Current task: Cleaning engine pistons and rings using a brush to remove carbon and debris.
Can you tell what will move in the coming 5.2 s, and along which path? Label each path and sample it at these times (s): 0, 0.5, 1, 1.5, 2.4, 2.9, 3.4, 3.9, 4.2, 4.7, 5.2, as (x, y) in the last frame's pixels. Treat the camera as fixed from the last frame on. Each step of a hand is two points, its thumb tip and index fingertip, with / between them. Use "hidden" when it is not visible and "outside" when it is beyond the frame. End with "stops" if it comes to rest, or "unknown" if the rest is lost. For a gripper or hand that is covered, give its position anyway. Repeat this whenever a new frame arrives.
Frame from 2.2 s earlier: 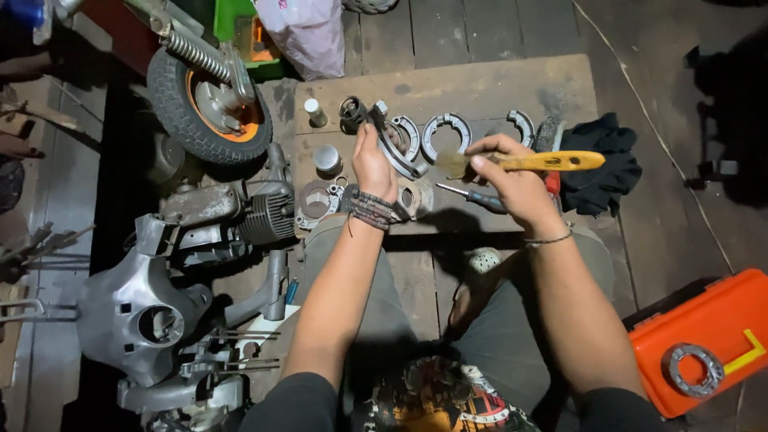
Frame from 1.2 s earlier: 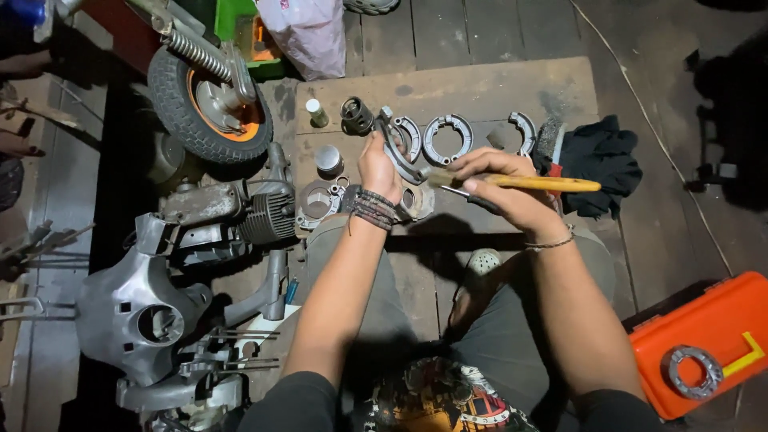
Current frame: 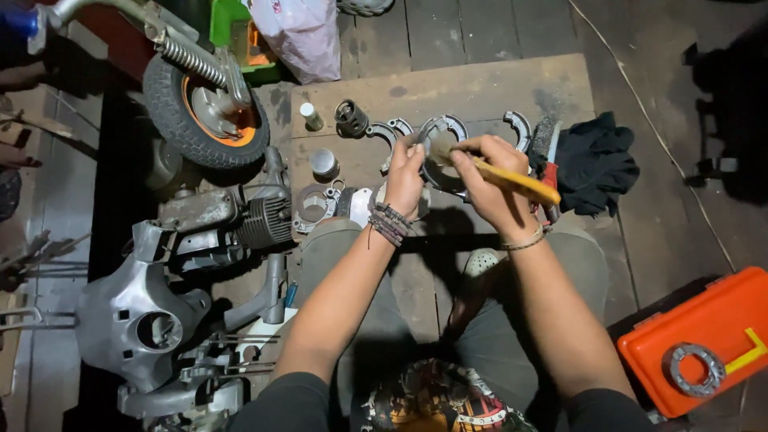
yellow-handled paintbrush: (494, 174) (488, 177) (500, 166) (493, 171) (478, 179) (477, 180) (514, 171) (495, 177) (480, 179) (482, 175) (520, 160)
curved metal brake shoe: (430, 166) (414, 150) (410, 147) (433, 165) (420, 152) (423, 157) (426, 175) (408, 164) (423, 177) (403, 163) (432, 164)
left hand: (414, 143)/(417, 135) (396, 136)/(400, 128) (392, 135)/(395, 125) (424, 147)/(428, 135) (408, 143)/(409, 132) (410, 146)/(412, 132) (412, 149)/(419, 145) (399, 143)/(405, 124) (414, 160)/(425, 145) (386, 136)/(402, 128) (423, 145)/(433, 139)
right hand: (458, 152)/(455, 152) (451, 174)/(451, 170) (463, 162)/(465, 160) (452, 160)/(452, 155) (438, 177)/(436, 169) (441, 180)/(438, 176) (483, 144)/(475, 136) (449, 171)/(445, 170) (446, 163)/(441, 156) (439, 181)/(437, 188) (488, 137)/(476, 135)

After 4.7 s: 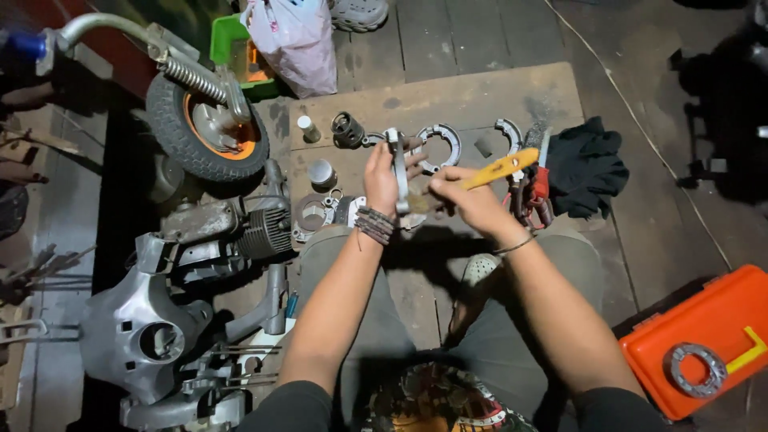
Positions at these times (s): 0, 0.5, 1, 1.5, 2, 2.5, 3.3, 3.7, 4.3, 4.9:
yellow-handled paintbrush: (475, 180) (511, 164) (551, 147) (548, 146) (533, 150) (552, 148) (538, 153) (533, 163) (506, 171) (527, 155)
curved metal brake shoe: (400, 170) (428, 171) (433, 164) (445, 182) (445, 178) (454, 178) (443, 168) (434, 179) (397, 155) (397, 162)
left hand: (383, 144)/(398, 137) (419, 153)/(429, 147) (419, 155)/(437, 149) (442, 176)/(450, 165) (447, 177)/(448, 165) (449, 179)/(451, 164) (442, 173)/(444, 157) (426, 154)/(430, 144) (380, 142)/(383, 134) (373, 139)/(374, 134)
right hand: (434, 186)/(432, 194) (479, 143)/(468, 141) (522, 125)/(501, 131) (501, 134)/(497, 140) (495, 138)/(486, 148) (522, 128)/(507, 138) (502, 136)/(494, 146) (507, 132)/(498, 128) (469, 154)/(470, 150) (494, 135)/(485, 134)

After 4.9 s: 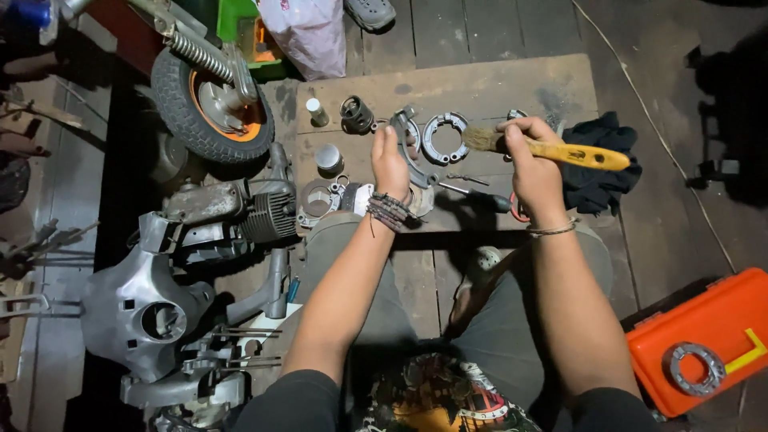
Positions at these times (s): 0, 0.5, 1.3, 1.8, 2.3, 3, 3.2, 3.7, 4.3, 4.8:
yellow-handled paintbrush: (544, 150) (495, 169) (487, 172) (479, 185) (474, 211) (481, 201) (455, 235) (476, 208) (467, 194) (482, 185)
curved metal brake shoe: (407, 154) (412, 157) (414, 162) (394, 151) (377, 147) (381, 143) (384, 144) (391, 150) (428, 178) (427, 178)
left hand: (384, 129)/(384, 124) (400, 126)/(417, 130) (409, 139)/(421, 137) (380, 136)/(399, 128) (354, 133)/(383, 137) (361, 137)/(383, 135) (362, 134)/(392, 137) (373, 139)/(394, 139) (417, 152)/(430, 147) (412, 143)/(418, 141)
right hand: (511, 129)/(501, 127) (446, 163)/(442, 166) (444, 173)/(441, 181) (440, 191)/(436, 194) (436, 195)/(427, 193) (444, 182)/(439, 171) (417, 213)/(418, 196) (442, 184)/(442, 172) (435, 178)/(432, 167) (444, 172)/(438, 166)

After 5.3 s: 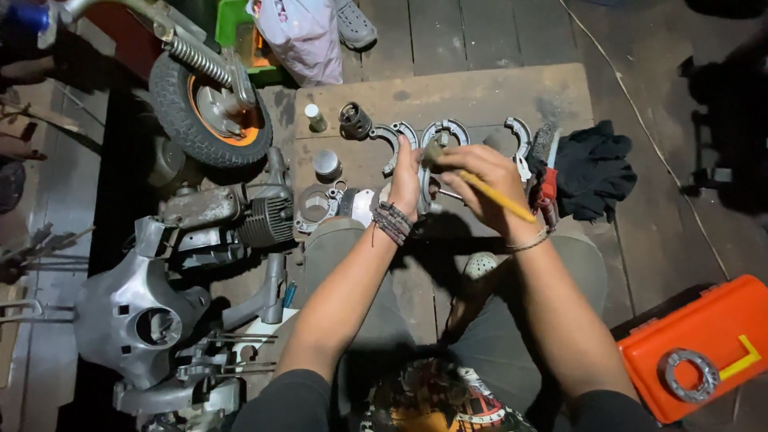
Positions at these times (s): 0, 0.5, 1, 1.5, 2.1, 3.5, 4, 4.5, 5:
yellow-handled paintbrush: (479, 185) (477, 176) (500, 170) (501, 173) (479, 174) (493, 180) (549, 155) (533, 167) (524, 165)
curved metal brake shoe: (424, 180) (416, 172) (411, 162) (430, 179) (405, 173) (426, 172) (427, 162) (436, 161) (443, 166)
left hand: (398, 134)/(437, 144) (403, 139)/(405, 138) (388, 129)/(411, 134) (419, 139)/(441, 148) (387, 129)/(411, 143) (417, 137)/(418, 139) (428, 131)/(425, 131) (447, 163)/(436, 150) (457, 173)/(444, 158)
right hand: (443, 175)/(435, 163) (441, 183)/(438, 189) (460, 178)/(459, 186) (464, 151)/(463, 143) (438, 180)/(440, 187) (454, 168)/(455, 162) (516, 126)/(510, 123) (489, 146)/(484, 142) (480, 158)/(477, 157)

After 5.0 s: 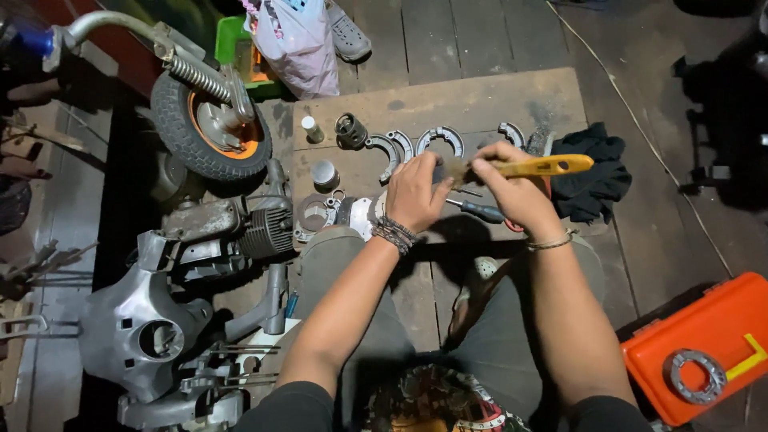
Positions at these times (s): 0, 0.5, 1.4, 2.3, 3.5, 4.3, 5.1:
yellow-handled paintbrush: (518, 169) (557, 154) (559, 153) (546, 153) (517, 176) (525, 175) (453, 197)
curved metal brake shoe: (439, 173) (446, 176) (436, 194) (429, 195) (415, 198) (421, 210) (415, 178)
left hand: (453, 179)/(440, 165) (465, 186)/(443, 165) (443, 159)/(440, 161) (428, 151)/(428, 156) (406, 151)/(416, 151) (421, 167)/(432, 157) (403, 150)/(407, 147)
right hand: (475, 163)/(472, 163) (519, 132)/(512, 131) (528, 124)/(518, 126) (520, 126)/(504, 130) (475, 159)/(466, 156) (483, 155)/(476, 147) (424, 183)/(420, 177)

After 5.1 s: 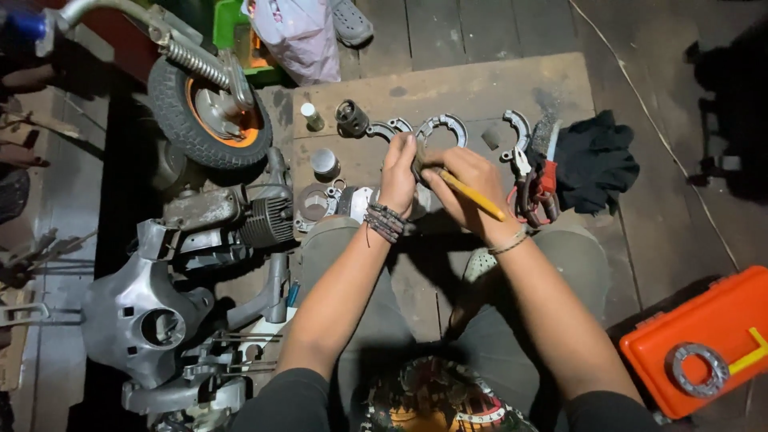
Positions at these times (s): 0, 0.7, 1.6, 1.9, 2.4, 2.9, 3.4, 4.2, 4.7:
yellow-handled paintbrush: (457, 186) (491, 165) (527, 164) (531, 160) (539, 147) (542, 142) (541, 143) (542, 148) (535, 149)
curved metal brake shoe: (419, 166) (407, 158) (434, 157) (438, 153) (449, 148) (449, 151) (450, 156) (441, 153) (439, 152)
left hand: (406, 136)/(411, 133) (382, 123)/(389, 124) (419, 132)/(433, 120) (431, 142)/(426, 121) (441, 147)/(448, 125) (446, 152)/(455, 128) (444, 162)/(453, 138) (435, 148)/(440, 127) (435, 148)/(440, 128)
right hand: (428, 171)/(424, 165) (457, 155)/(458, 152) (498, 132)/(489, 127) (498, 133)/(493, 126) (498, 128)/(487, 125) (499, 127)/(490, 128) (497, 130)/(490, 132) (502, 133)/(491, 131) (491, 140)/(485, 141)

